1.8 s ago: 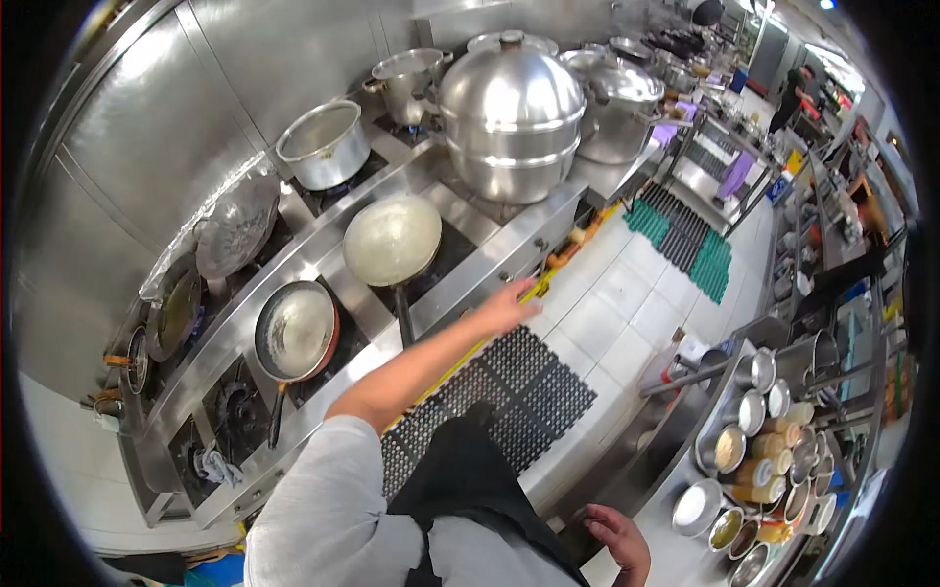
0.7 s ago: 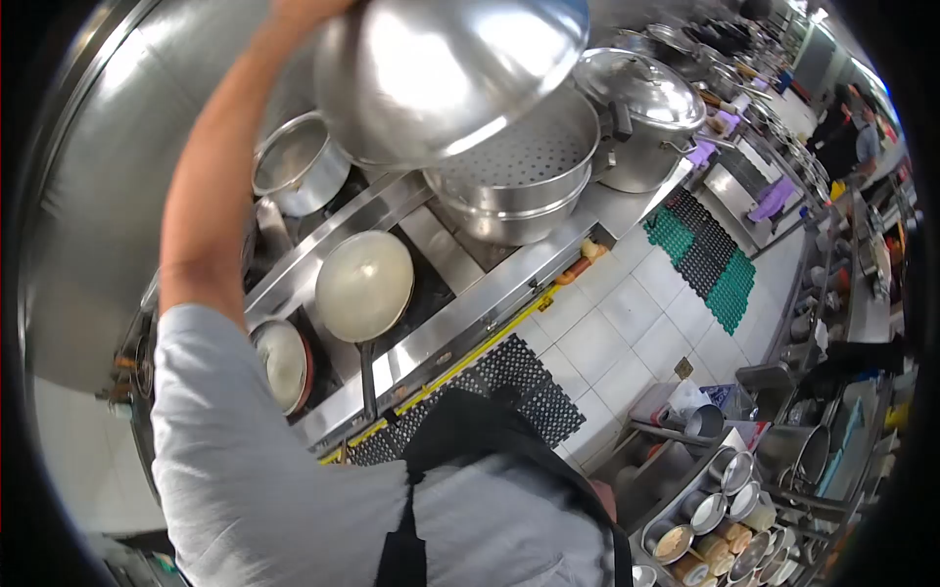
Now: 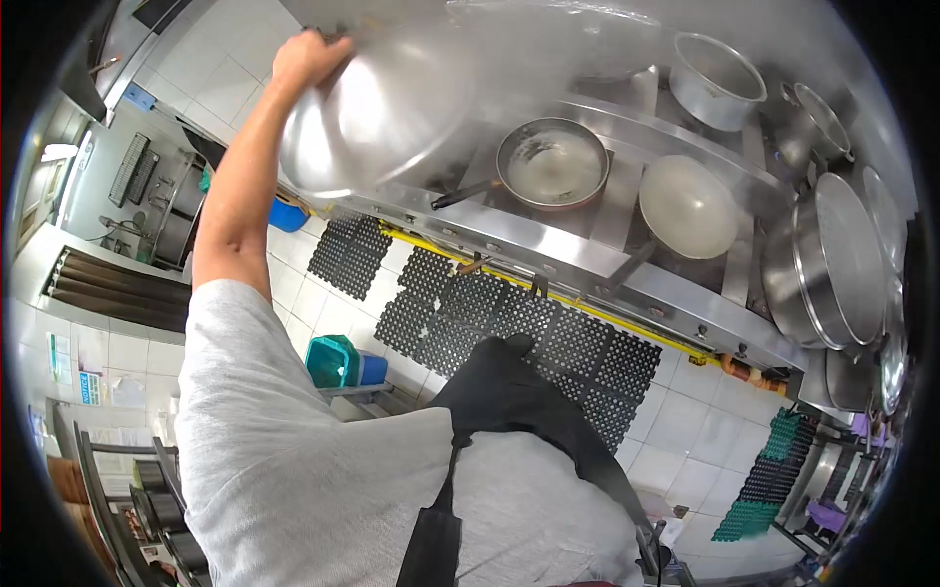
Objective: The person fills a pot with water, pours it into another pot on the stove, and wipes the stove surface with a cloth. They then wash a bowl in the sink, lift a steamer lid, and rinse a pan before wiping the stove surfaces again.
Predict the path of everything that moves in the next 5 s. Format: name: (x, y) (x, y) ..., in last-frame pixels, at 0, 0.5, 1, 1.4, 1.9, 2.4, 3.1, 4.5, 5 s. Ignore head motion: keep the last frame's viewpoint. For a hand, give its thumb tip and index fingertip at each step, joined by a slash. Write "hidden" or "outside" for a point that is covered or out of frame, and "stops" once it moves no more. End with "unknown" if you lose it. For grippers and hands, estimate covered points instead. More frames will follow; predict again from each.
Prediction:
domed steel steamer lid: (370, 112) (425, 142) (442, 150) stops
pale wok with black handle: (687, 207) (687, 207) (687, 207) (687, 207) (686, 211) (691, 205) (797, 147) (869, 290) (886, 260)
left hand: (349, 44)/(321, 56) (409, 108)/(398, 109) (427, 114)/(415, 106) (581, 253)/(584, 222) (613, 297)/(631, 262) (615, 294)/(637, 260) (748, 235)/(757, 215) (852, 370)/(853, 366) (825, 381)/(817, 392)
right hand: (618, 479)/(613, 480) (601, 432)/(596, 437) (609, 387)/(601, 394) (667, 274)/(632, 260) (626, 251)/(630, 257) (628, 246)/(632, 252) (753, 167)/(756, 194) (850, 328)/(850, 343) (857, 341)/(859, 346)

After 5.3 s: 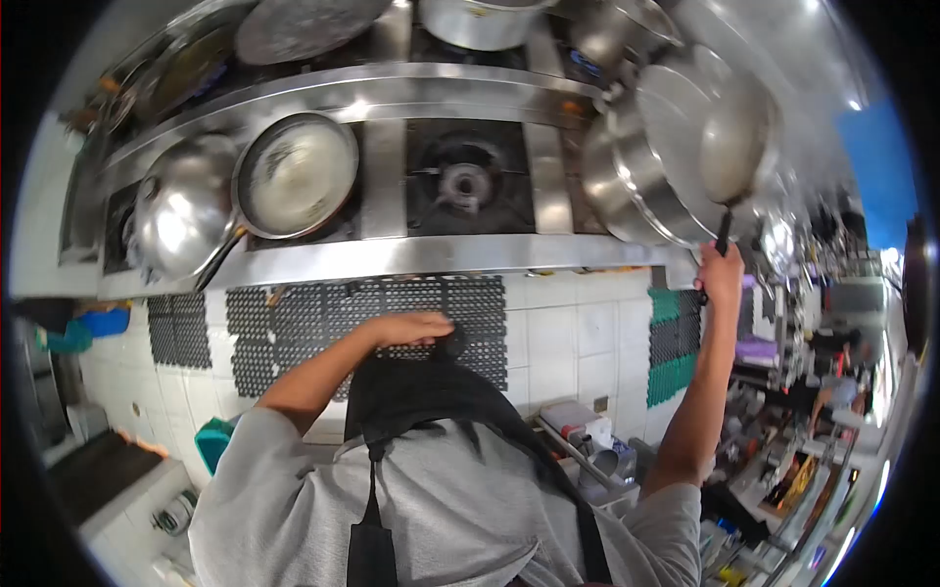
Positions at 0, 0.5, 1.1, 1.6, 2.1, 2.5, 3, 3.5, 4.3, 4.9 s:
pale wok with black handle: (739, 138) (628, 103) (466, 158) stops
perforated steel steamer tray: (676, 147) (676, 147) (676, 147) (676, 147) (676, 147) (676, 147) (694, 155) (691, 147) (683, 159) (683, 159)
left hand: (451, 330)/(451, 331) (250, 407)/(254, 412) (191, 345)/(197, 346) (244, 376)/(246, 377) (266, 340)/(268, 347) (341, 419)/(340, 418) (359, 418)/(358, 419) (353, 410)/(350, 405) (207, 327)/(200, 320) (202, 275)/(211, 281)
right hand: (708, 246)/(713, 248) (512, 246)/(517, 246) (412, 249)/(399, 256) (463, 434)/(460, 446) (649, 339)/(640, 334) (769, 239)/(757, 233) (774, 200)/(776, 194) (781, 181)/(780, 182) (767, 239)/(774, 231) (265, 268)/(269, 277)

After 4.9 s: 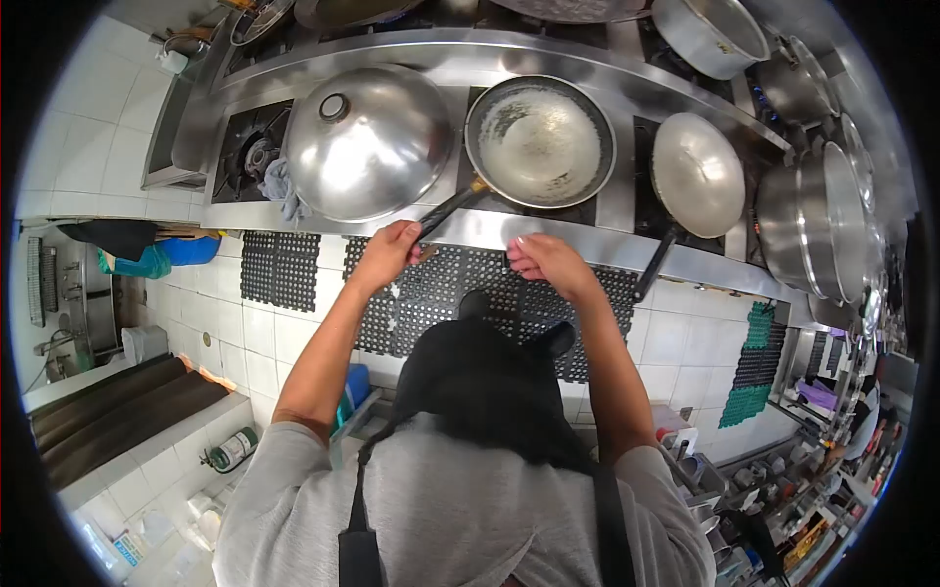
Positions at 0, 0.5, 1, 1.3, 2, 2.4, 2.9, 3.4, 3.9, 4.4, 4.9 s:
red frying pan: (539, 142) (546, 146) (543, 146) (543, 148) (590, 131) (738, 118) (855, 186) (853, 235) (845, 247) stops
left hand: (418, 227)/(423, 236) (468, 282)/(474, 248) (486, 300)/(487, 258) (486, 306)/(488, 262) (537, 316)/(543, 248) (709, 321)/(719, 226) (851, 334)/(858, 305) (845, 335)/(848, 312) (842, 331)/(840, 308) stops
right hand: (522, 239)/(512, 246) (479, 217)/(477, 229) (478, 232)/(488, 235) (480, 235)/(491, 237) (534, 233)/(546, 235) (740, 232)/(741, 242) (866, 270)/(865, 288) (856, 284)/(854, 291) (846, 282)/(845, 294) (847, 286)/(845, 299) (847, 289)/(846, 302)

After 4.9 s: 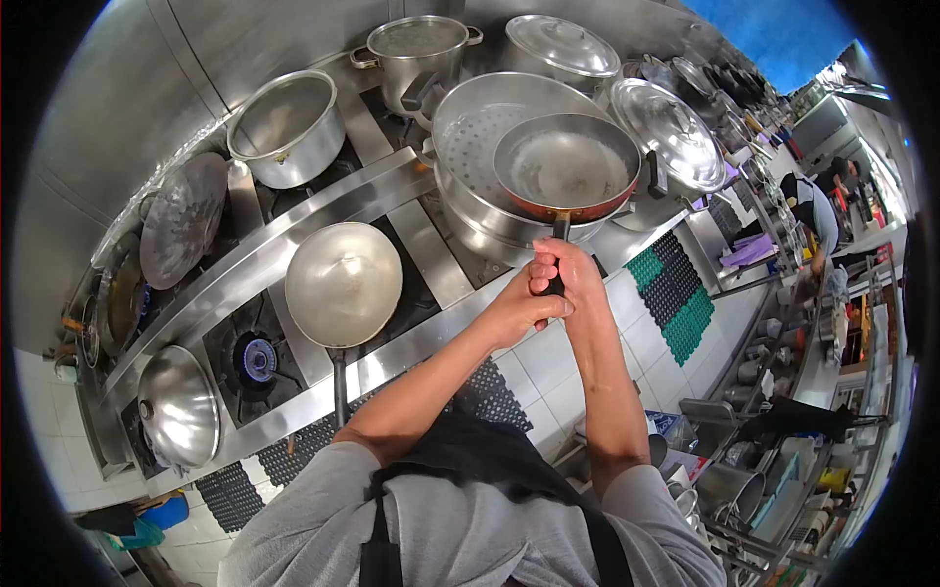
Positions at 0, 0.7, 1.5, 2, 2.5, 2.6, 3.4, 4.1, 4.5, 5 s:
red frying pan: (567, 166) (568, 163) (530, 169) (541, 163) (610, 182) (612, 181) (621, 187) (613, 186) (601, 178) (559, 152)
perforated steel steamer tray: (514, 157) (514, 157) (514, 157) (514, 157) (514, 157) (514, 157) (542, 176) (542, 174) (531, 165) (531, 165)
left hand: (566, 306)/(559, 273) (582, 301)/(568, 266) (349, 406)/(368, 384) (445, 362)/(449, 328) (670, 183)/(665, 155) (682, 181)/(675, 152) (667, 165)/(667, 138) (671, 164)/(669, 136) (691, 185)/(676, 151) (587, 292)/(563, 267)
right hand: (538, 242)/(554, 255) (552, 231)/(568, 251) (523, 232)/(542, 251) (538, 232)/(558, 249) (552, 238)/(566, 251) (555, 237)/(565, 253) (568, 231)/(572, 240) (564, 234)/(566, 242) (545, 232)/(551, 244) (549, 236)/(556, 238)

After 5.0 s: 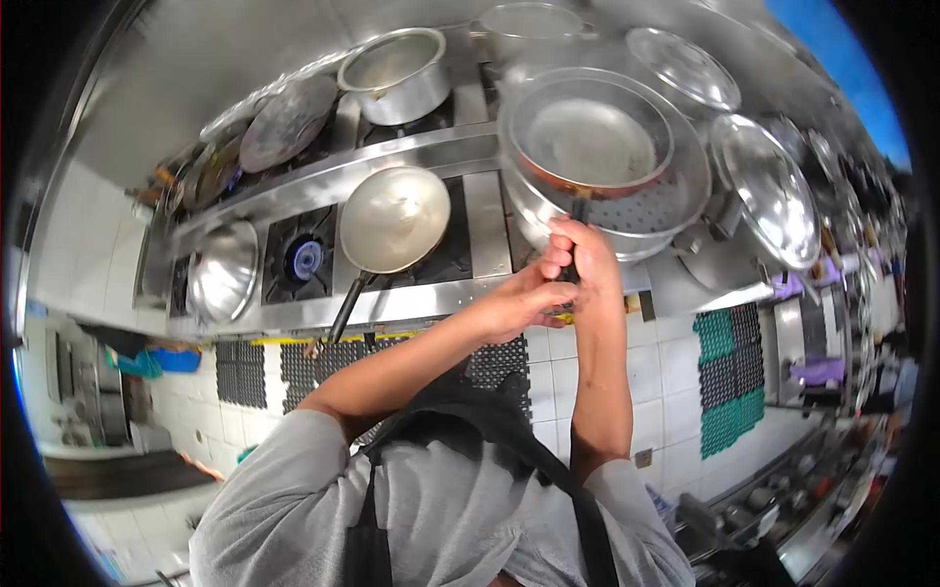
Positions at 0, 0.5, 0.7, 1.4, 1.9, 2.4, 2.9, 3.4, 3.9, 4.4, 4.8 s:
red frying pan: (590, 136) (551, 121) (496, 114) (170, 275) (122, 331) (110, 329) (130, 272) (115, 230) (123, 219) (150, 279) (165, 281)
left hand: (572, 294)/(569, 264) (543, 306)/(546, 244) (480, 325)/(498, 256) (175, 383)/(175, 352) (140, 355)/(138, 351) (121, 334)/(119, 335) (124, 339)/(127, 331) (160, 399)/(168, 401) (163, 396)/(171, 398) (166, 356)/(173, 354) (151, 322)/(152, 321)
right hand: (555, 220)/(565, 226) (522, 213)/(531, 216) (464, 215)/(483, 225) (158, 344)/(163, 349) (128, 355)/(130, 353) (112, 338)/(114, 336) (122, 291)/(121, 288) (118, 262)/(121, 264) (119, 255)/(119, 257) (150, 323)/(153, 320) (164, 328)/(175, 328)

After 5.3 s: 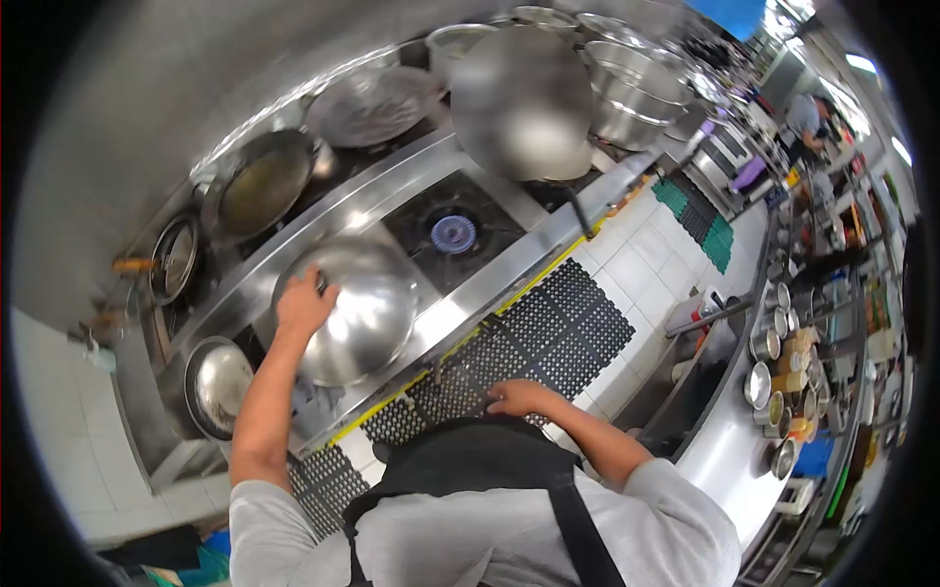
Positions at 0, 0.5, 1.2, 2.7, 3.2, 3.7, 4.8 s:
domed steel steamer lid: (348, 310) (336, 305) (534, 101) (632, 77) (645, 86) stops
left hand: (333, 291)/(313, 268) (322, 273)/(306, 261) (581, 22)/(562, 13) (664, 41)/(652, 33) (692, 81)/(688, 72) (572, 381)/(569, 389) (578, 415)/(581, 420)
right hand: (489, 411)/(494, 396) (607, 331)/(609, 328) (643, 315)/(642, 324) (676, 273)/(673, 279) (629, 255)/(627, 252) (607, 214)/(607, 213) (609, 211)/(610, 212)

